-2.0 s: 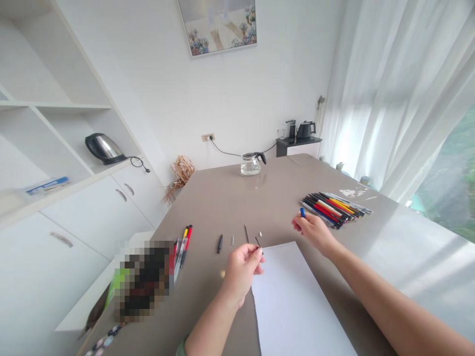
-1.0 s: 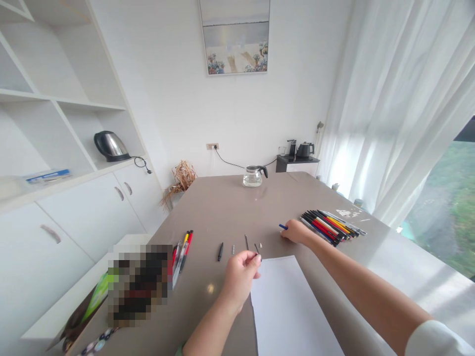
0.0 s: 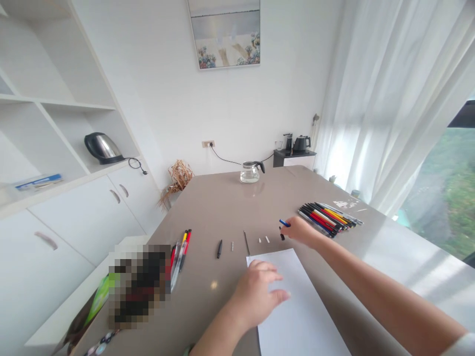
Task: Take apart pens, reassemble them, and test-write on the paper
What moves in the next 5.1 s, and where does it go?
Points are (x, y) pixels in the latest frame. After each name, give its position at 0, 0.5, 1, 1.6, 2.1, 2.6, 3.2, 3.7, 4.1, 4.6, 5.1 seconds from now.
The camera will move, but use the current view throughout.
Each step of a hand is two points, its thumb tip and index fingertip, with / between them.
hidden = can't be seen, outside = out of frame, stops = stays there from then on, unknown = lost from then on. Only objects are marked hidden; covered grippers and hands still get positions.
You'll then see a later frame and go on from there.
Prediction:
blue pen barrel: (285, 223) (285, 223) (278, 256) (263, 262) (244, 251) (249, 253) (296, 227) stops
white paper sheet: (292, 305) (292, 305) (292, 305) (297, 304) (273, 306) (276, 300) stops
left hand: (288, 295)/(285, 280) (291, 319)/(290, 298) (265, 265)/(267, 271) (258, 249)/(258, 249) (236, 237)/(236, 240) (240, 239)/(241, 242) (296, 326)/(295, 287) unknown
right hand: (283, 233)/(286, 239) (283, 227)/(290, 231) (274, 250)/(272, 262) (271, 287)/(266, 275) (272, 322)/(254, 277) (269, 292)/(259, 273) (302, 233)/(307, 241) (299, 236)/(307, 243) (293, 261)/(299, 271) (292, 274)/(296, 284) (301, 232)/(303, 242)

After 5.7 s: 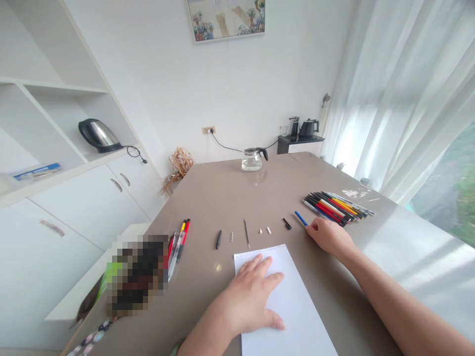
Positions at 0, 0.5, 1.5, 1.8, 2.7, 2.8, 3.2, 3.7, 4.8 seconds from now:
blue pen barrel: (302, 221) (257, 248) (248, 243) (246, 240) (252, 243) (252, 243) (251, 242) (252, 243) (266, 244)
black pen cap with clip: (286, 224) (286, 224) (292, 221) (270, 242) (267, 254) (268, 255) (262, 258) (257, 261) hidden
left hand: (289, 334)/(285, 276) (259, 245)/(263, 251) (250, 240)/(253, 244) (247, 238)/(251, 241) (253, 241)/(258, 248) (254, 241)/(260, 248) (257, 242)/(259, 244) (256, 245)/(258, 248) (264, 252)/(265, 251)
right hand: (309, 226)/(315, 233) (271, 260)/(273, 266) (297, 226)/(293, 226) (281, 251)/(274, 244) (276, 259)/(270, 256) (275, 259)/(272, 258) (276, 257)/(271, 260) (271, 229)/(273, 232) (277, 234)/(272, 238)

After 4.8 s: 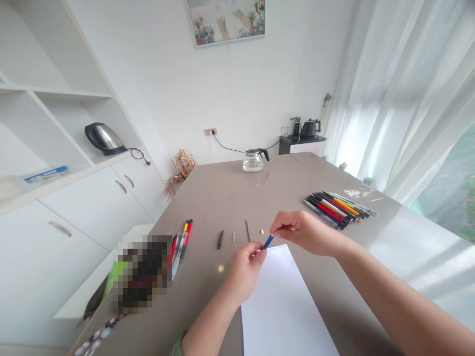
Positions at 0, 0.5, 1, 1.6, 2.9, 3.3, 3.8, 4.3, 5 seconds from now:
blue pen barrel: (267, 243) (267, 242) (238, 223) (241, 226) (260, 234) (260, 234) (236, 219) stops
left hand: (265, 251)/(267, 251) (265, 250)/(267, 250) (243, 236)/(248, 235) (246, 237)/(249, 236) (260, 246)/(261, 243) (261, 246)/(262, 244) (240, 233)/(242, 230) stops
right hand: (277, 234)/(272, 238) (276, 231)/(269, 233) (269, 229)/(266, 232) (265, 233)/(262, 238) (266, 222)/(263, 225) (267, 223)/(262, 225) (268, 218)/(266, 223) (251, 230)/(255, 233) (248, 235)/(249, 234)

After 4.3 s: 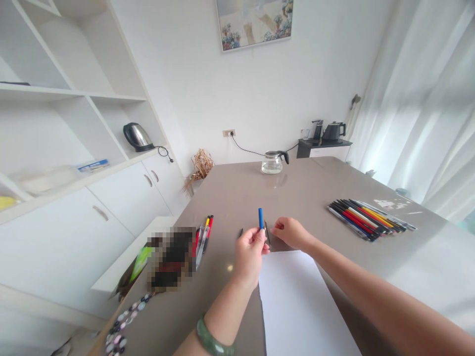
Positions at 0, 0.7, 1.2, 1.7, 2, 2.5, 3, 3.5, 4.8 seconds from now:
blue pen barrel: (260, 219) (261, 220) (264, 222) (277, 229) (287, 237) (284, 233) (287, 235) (284, 233) (278, 226)
thin ink refill: (268, 233) (270, 227) (272, 222) (324, 193) (349, 186) (336, 194) (328, 206) (311, 215) (295, 210)
left hand: (265, 232)/(267, 230) (264, 233)/(266, 231) (266, 235)/(268, 233) (279, 241)/(280, 241) (287, 248)/(288, 248) (283, 244)/(285, 246) (286, 246)/(287, 246) (284, 245)/(284, 244) (276, 238)/(279, 238)
right hand: (273, 230)/(277, 234) (268, 235)/(269, 234) (271, 219)/(270, 219) (318, 196)/(321, 201) (336, 193)/(344, 199) (320, 202)/(326, 208) (308, 207)/(314, 214) (296, 219)/(296, 227) (292, 219)/(284, 218)

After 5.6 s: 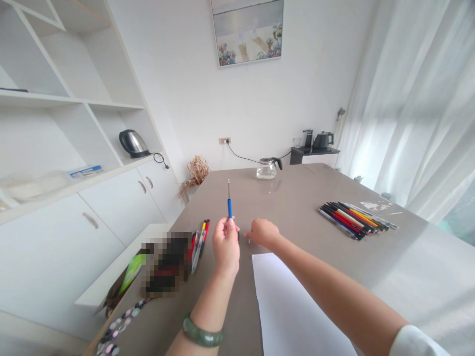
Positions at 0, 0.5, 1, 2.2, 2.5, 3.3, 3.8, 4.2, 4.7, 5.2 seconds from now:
blue pen barrel: (230, 209) (244, 214) (258, 220) (268, 224) (268, 223) (267, 223) (224, 207) (223, 207) (254, 217) (279, 228)
thin ink refill: (229, 190) (248, 196) (267, 202) (278, 208) (278, 207) (275, 206) (224, 188) (223, 188) (260, 198) (289, 210)
small metal spring: (249, 240) (265, 220) (287, 191) (289, 194) (287, 197) (279, 200) (224, 182) (223, 181) (262, 192) (292, 206)
black pen grip tip: (237, 239) (237, 239) (237, 239) (237, 239) (237, 239) (237, 239) (237, 239) (236, 240) (280, 202) (321, 182)
right hand: (247, 236)/(253, 234) (255, 237)/(254, 237) (289, 193)/(288, 197) (294, 192)/(290, 193) (292, 194)/(288, 196) (279, 206)/(275, 210) (258, 230)/(259, 234) (233, 242)/(238, 238) (282, 199)/(280, 207) (329, 180)/(325, 187)

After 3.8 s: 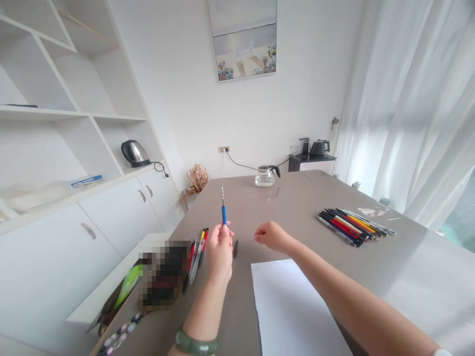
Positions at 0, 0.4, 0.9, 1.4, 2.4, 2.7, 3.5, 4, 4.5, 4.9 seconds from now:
blue pen barrel: (223, 216) (222, 216) (252, 225) (276, 236) (275, 235) stops
thin ink refill: (223, 197) (222, 197) (258, 206) (286, 218) hidden hidden hidden hidden hidden hidden
small metal spring: (223, 191) (222, 191) (260, 201) (289, 213) hidden hidden hidden hidden hidden hidden
black pen grip tip: (235, 248) (235, 249) (277, 210) (318, 189) (289, 210) (289, 211) stops
left hand: (228, 227)/(230, 223) (225, 227)/(227, 222) (251, 237)/(256, 234) (275, 247)/(277, 244) (272, 245)/(276, 242) (269, 243)/(274, 242) stops
right hand: (257, 238)/(258, 242) (233, 250)/(238, 247) (279, 207)/(277, 214) (320, 189)/(318, 196) (290, 210)/(290, 214) (290, 211)/(287, 214) (288, 214)/(288, 218) (287, 211)/(284, 211) (289, 208)/(292, 218) (290, 206)/(281, 214)

